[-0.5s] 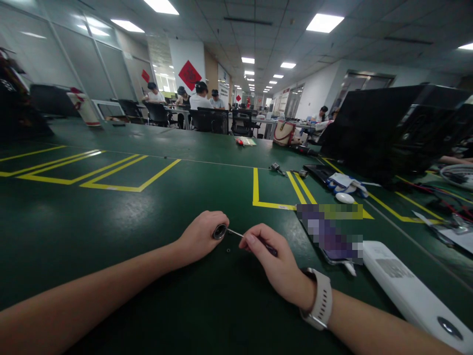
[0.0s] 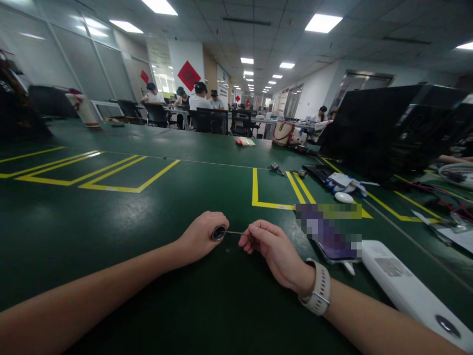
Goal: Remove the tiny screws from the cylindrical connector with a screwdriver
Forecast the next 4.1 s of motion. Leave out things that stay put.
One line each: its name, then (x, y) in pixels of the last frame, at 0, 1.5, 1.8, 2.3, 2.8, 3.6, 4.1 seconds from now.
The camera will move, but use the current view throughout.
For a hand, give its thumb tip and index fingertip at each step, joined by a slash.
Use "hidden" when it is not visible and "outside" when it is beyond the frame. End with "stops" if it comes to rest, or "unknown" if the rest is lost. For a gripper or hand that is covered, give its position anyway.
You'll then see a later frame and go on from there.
purple-handled screwdriver: (242, 234) (255, 229) (255, 228) (257, 225) (261, 224) (207, 220) (246, 186)
cylindrical metal connector: (218, 234) (215, 226) (219, 233) (219, 238) (218, 236) (189, 198) (196, 203)
left hand: (222, 232)/(223, 237) (225, 229)/(222, 229) (230, 239)/(231, 232) (224, 244)/(239, 237) (223, 241)/(238, 233) (200, 192)/(203, 195) (207, 199)/(208, 202)
right hand: (249, 227)/(246, 237) (261, 221)/(259, 231) (261, 221)/(258, 230) (262, 219)/(260, 229) (255, 221)/(254, 224) (203, 251)/(201, 239) (246, 200)/(242, 200)

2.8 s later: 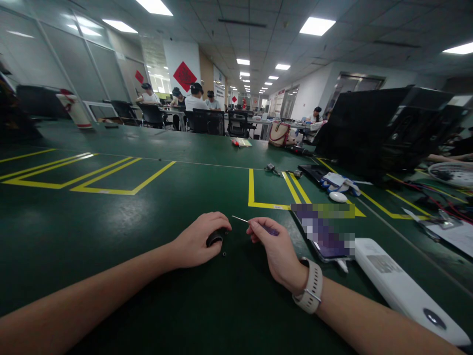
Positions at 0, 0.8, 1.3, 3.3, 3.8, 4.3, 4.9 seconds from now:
purple-handled screwdriver: (256, 225) (203, 222) (242, 187) (275, 256) (276, 256) (276, 257) (252, 251)
cylindrical metal connector: (214, 238) (184, 200) (191, 205) (264, 191) stops
cylindrical metal connector: (271, 170) (271, 170) (271, 170) (271, 170) (276, 167) (248, 166) (199, 249)
left hand: (219, 242)/(233, 234) (195, 195)/(198, 197) (203, 201)/(204, 203) unknown
right hand: (250, 222)/(249, 225) (198, 254)/(197, 241) (242, 202)/(238, 201) (278, 280)/(272, 277) unknown

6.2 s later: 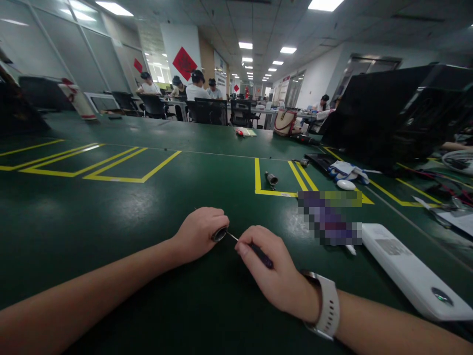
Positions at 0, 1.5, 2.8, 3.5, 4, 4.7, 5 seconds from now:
purple-handled screwdriver: (253, 248) (244, 232) (245, 235) (239, 229) stops
right hand: (241, 247)/(239, 257) (252, 224)/(247, 233) (243, 233)/(236, 240) (247, 227)/(240, 233) (245, 228)/(239, 234) (244, 227)/(238, 234) (247, 226)/(242, 233)

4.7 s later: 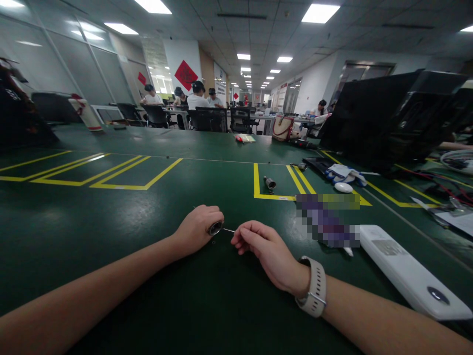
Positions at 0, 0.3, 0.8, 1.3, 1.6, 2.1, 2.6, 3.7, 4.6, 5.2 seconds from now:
purple-handled screwdriver: (234, 232) (236, 232) (242, 232) (246, 239) (246, 238) (239, 229) (238, 231) (252, 238) (257, 228) (205, 247)
cylindrical metal connector: (215, 228) (215, 228) (215, 228) (215, 227) (215, 229) (213, 225) (215, 230) (215, 224) (214, 233) (188, 194)
left hand: (217, 223)/(217, 231) (217, 223)/(217, 231) (219, 223)/(217, 231) (225, 226)/(218, 229) (224, 226)/(219, 231) (222, 222)/(217, 229) (216, 224)/(218, 233) (216, 221)/(217, 227) (226, 232)/(224, 235) (208, 195)/(195, 196)
right hand: (241, 230)/(236, 236) (244, 228)/(240, 235) (249, 227)/(246, 236) (237, 238)/(232, 247) (238, 236)/(232, 245) (245, 227)/(238, 232) (246, 225)/(242, 232) (246, 229)/(246, 243) (253, 222)/(252, 232) (206, 255)/(190, 250)

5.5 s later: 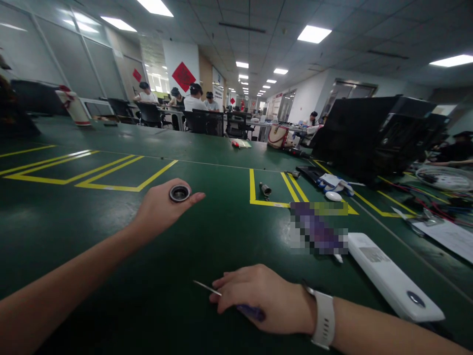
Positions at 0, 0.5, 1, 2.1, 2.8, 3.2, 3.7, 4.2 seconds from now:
purple-handled screwdriver: (235, 303) (279, 224) (271, 251) (284, 266) (272, 305) (271, 314) (267, 315) (266, 315)
cylindrical metal connector: (180, 193) (199, 203) (219, 227) (232, 246) (232, 257) stops
left hand: (204, 195)/(190, 198) (229, 198)/(218, 219) (222, 230)/(232, 223) (237, 249)/(241, 233) (240, 257)/(244, 243) stops
right hand: (238, 313)/(213, 324) (271, 224)/(263, 222) (263, 243)/(263, 257) (272, 271)/(261, 267) (256, 306)/(246, 298) (254, 308)/(245, 302) (254, 309)/(245, 308) (253, 308)/(245, 309)

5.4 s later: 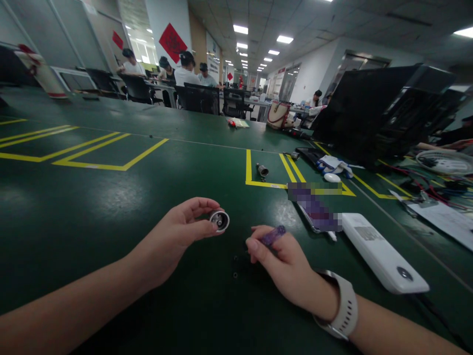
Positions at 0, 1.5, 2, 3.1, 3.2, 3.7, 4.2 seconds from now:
purple-handled screwdriver: (265, 242) (259, 293) (279, 248) (287, 226) (280, 234) (267, 272) (266, 284)
cylindrical metal connector: (219, 221) (221, 234) (220, 230) (223, 223) (225, 225) (227, 235) (223, 237)
left hand: (224, 222)/(222, 210) (228, 234)/(232, 222) (227, 229)/(226, 217) (226, 225)/(227, 214) (228, 227)/(230, 217) (231, 235)/(235, 222) (227, 235)/(233, 224)
right hand: (248, 240)/(250, 256) (239, 281)/(233, 280) (262, 245)/(254, 253) (274, 222)/(266, 230) (270, 232)/(259, 236) (250, 271)/(237, 266) (247, 282)/(233, 275)

